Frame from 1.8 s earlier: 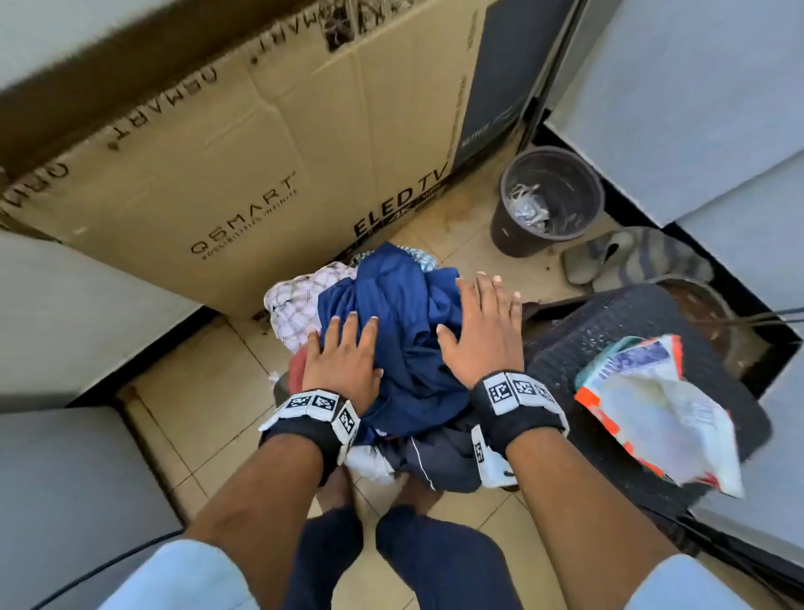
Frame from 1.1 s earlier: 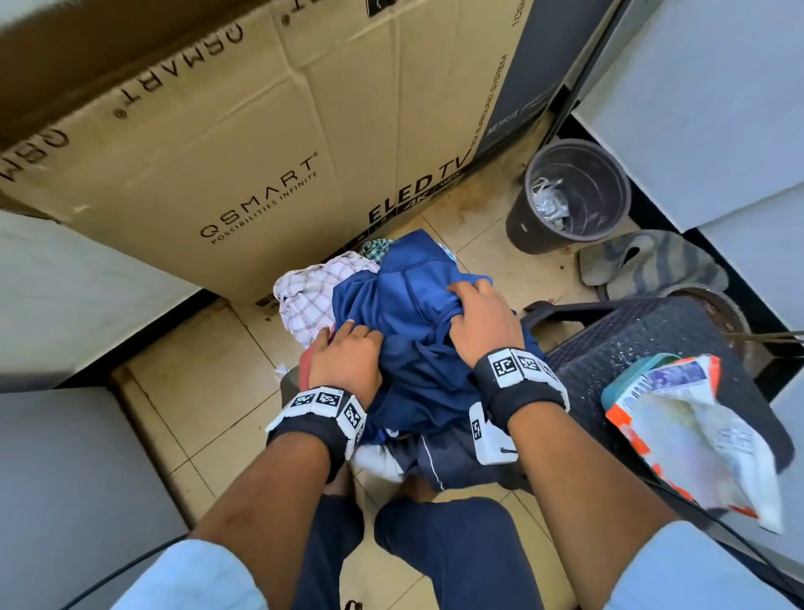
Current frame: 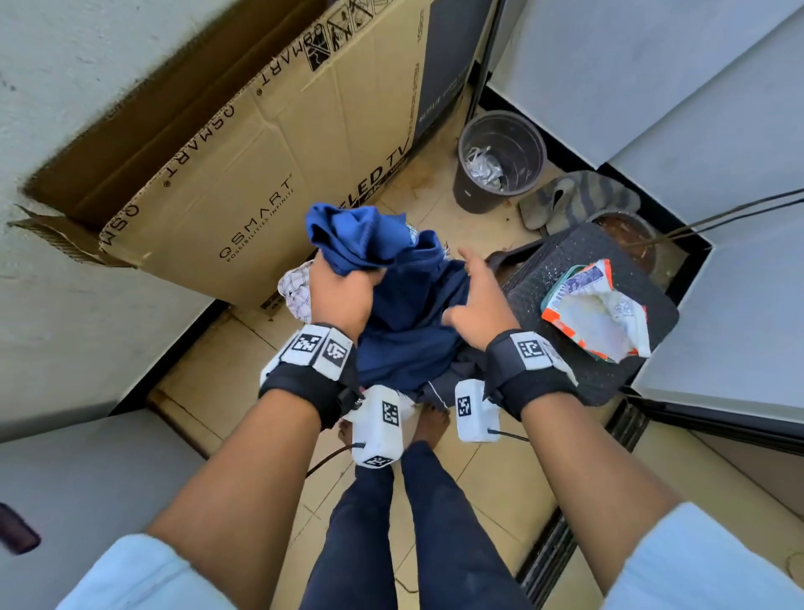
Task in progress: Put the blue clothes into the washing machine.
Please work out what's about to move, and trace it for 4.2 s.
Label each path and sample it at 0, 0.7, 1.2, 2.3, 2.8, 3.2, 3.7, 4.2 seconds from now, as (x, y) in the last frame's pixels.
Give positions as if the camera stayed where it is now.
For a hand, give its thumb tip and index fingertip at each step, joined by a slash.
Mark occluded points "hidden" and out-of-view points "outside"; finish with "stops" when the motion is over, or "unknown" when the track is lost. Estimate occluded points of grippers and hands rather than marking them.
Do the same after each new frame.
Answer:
bunch of blue clothes: (389, 289) (381, 253) (384, 148) (365, 339) (340, 369) (299, 405) (280, 438) (281, 434)
left hand: (386, 264)/(373, 240) (419, 255)/(387, 222) (385, 149)/(390, 128) (344, 343)/(336, 326) (377, 416)/(333, 385) (297, 414)/(283, 413) (267, 455)/(247, 457) (276, 442)/(257, 444)
right hand: (444, 314)/(457, 249) (413, 229)/(374, 196) (367, 303)/(409, 263) (382, 380)/(400, 299) (357, 361)/(344, 340) (361, 381)/(345, 370) (349, 386)/(347, 348) (407, 292)/(418, 267)

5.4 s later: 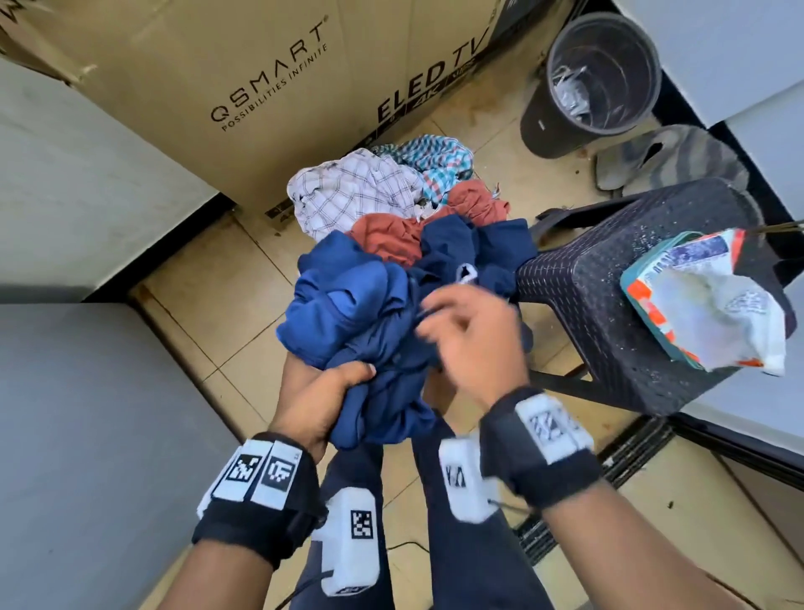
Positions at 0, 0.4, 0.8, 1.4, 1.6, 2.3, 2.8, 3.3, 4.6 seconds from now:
bunch of blue clothes: (364, 327) (359, 332) (375, 307) (364, 346) (356, 372) (401, 269) (384, 291) (363, 314) (291, 341)
left hand: (369, 371)/(360, 328) (353, 385)/(331, 349) (358, 346)/(332, 323) (348, 404)/(343, 348) (330, 458)/(343, 394) (361, 309)/(307, 272) (433, 369)/(373, 287) (378, 383)/(332, 322) (254, 439)/(303, 403)
right hand: (435, 324)/(416, 311) (480, 306)/(487, 307) (404, 340)/(401, 355) (487, 348)/(481, 276) (454, 342)/(442, 272) (505, 283)/(515, 284) (409, 356)/(415, 360) (483, 372)/(473, 282) (349, 283)/(273, 261)

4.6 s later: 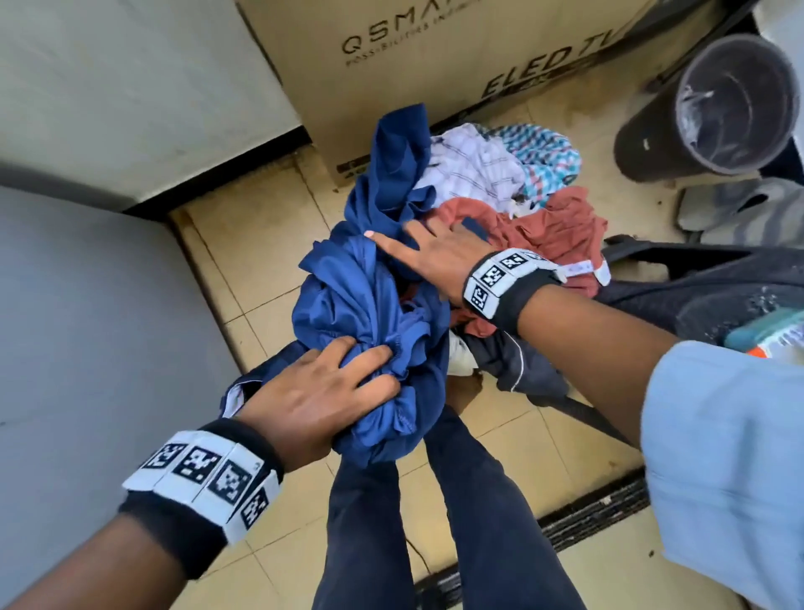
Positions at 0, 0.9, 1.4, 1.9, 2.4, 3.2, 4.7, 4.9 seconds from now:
bunch of blue clothes: (374, 321) (342, 314) (382, 338) (447, 452) hidden hidden outside outside
left hand: (320, 419)/(380, 393) (303, 411)/(298, 350) (341, 392)/(281, 352) (431, 443)/(286, 393) unknown
right hand: (441, 270)/(371, 228) (461, 268)/(461, 253) (531, 345)/(534, 330) (513, 520)/(473, 372) unknown

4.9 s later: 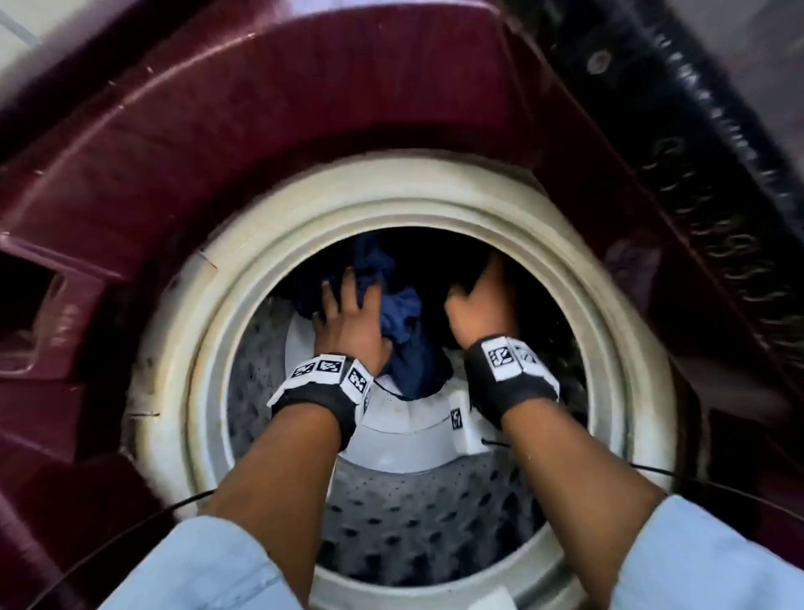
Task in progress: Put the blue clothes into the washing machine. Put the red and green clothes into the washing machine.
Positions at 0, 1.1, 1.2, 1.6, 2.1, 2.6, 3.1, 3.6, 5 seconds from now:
bunch of blue clothes: (396, 308) (309, 333) (309, 333) (309, 333) (309, 333) hidden hidden hidden hidden
left hand: (386, 342)/(375, 283) (420, 347)/(415, 315) (426, 387)/(417, 348) outside unknown
right hand: (454, 283)/(487, 242) (428, 336)/(424, 313) (450, 374)/(443, 352) unknown

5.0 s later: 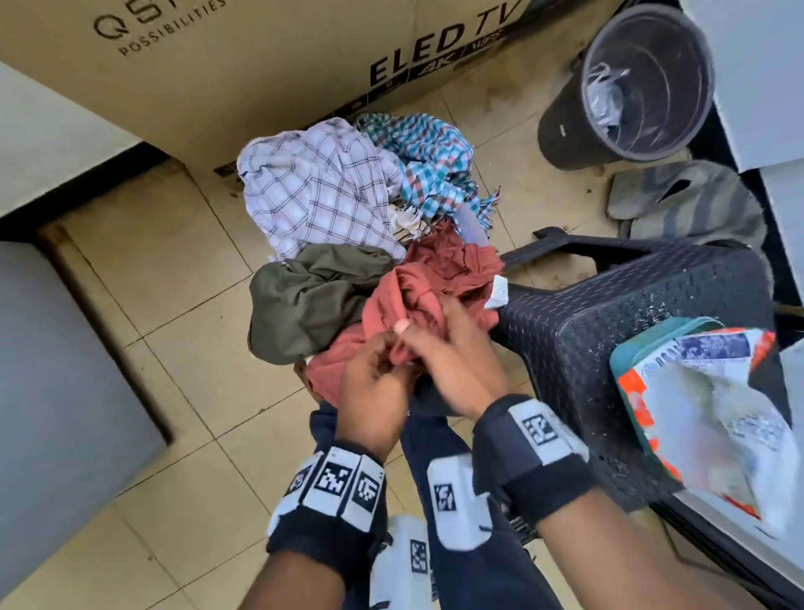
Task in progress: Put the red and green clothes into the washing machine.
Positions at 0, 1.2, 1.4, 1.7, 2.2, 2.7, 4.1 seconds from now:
red garment: (415, 302) (366, 308) (363, 340) (328, 368) (275, 358) (217, 387) (210, 380)
olive green garment: (308, 299) (308, 299) (308, 299) (308, 299) (308, 299) (314, 287) (440, 265)
left hand: (402, 363)/(419, 352) (393, 371)/(387, 349) (342, 426)/(364, 392) (300, 417)/(300, 406) (316, 378)/(270, 335) (240, 388)/(193, 377) (245, 374)/(201, 364)
right hand: (397, 326)/(414, 311) (375, 456)/(338, 441) (445, 358)/(425, 324) (390, 366)/(374, 328) (309, 466)/(272, 446) (294, 326)/(261, 274) (534, 220)/(555, 224)

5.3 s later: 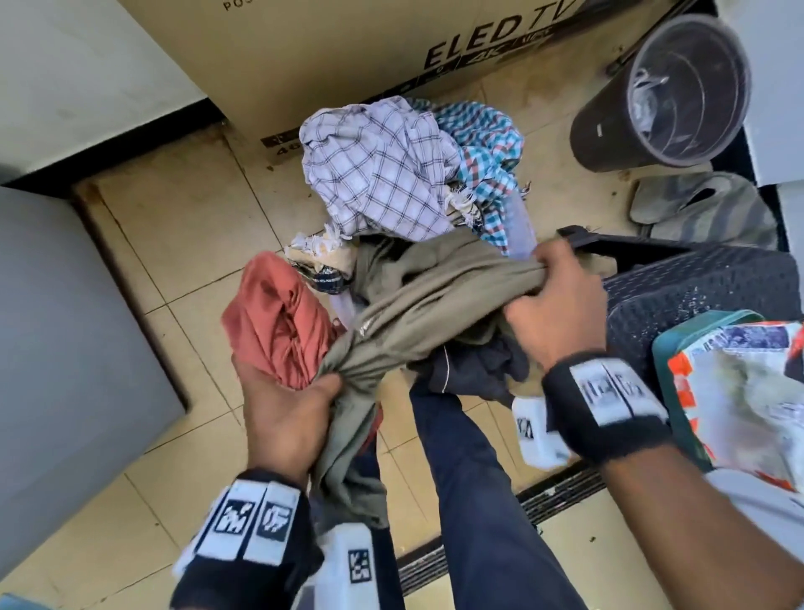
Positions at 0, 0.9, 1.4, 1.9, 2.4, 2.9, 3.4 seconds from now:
red garment: (279, 321) (418, 359) (404, 363) (372, 348) (273, 280) (262, 299) hidden
olive green garment: (421, 308) (514, 500) (426, 471) (364, 476) (399, 310) (341, 356) hidden
left hand: (336, 374)/(276, 331) (409, 519)/(411, 376) (386, 525)/(407, 366) (343, 506)/(369, 362) (346, 333)/(288, 311) (396, 389)/(285, 306) unknown
right hand: (521, 294)/(525, 261) (422, 332)/(404, 281) (467, 340)/(452, 295) (400, 291)/(397, 281) (434, 305)/(432, 298) (354, 320)/(343, 321) unknown

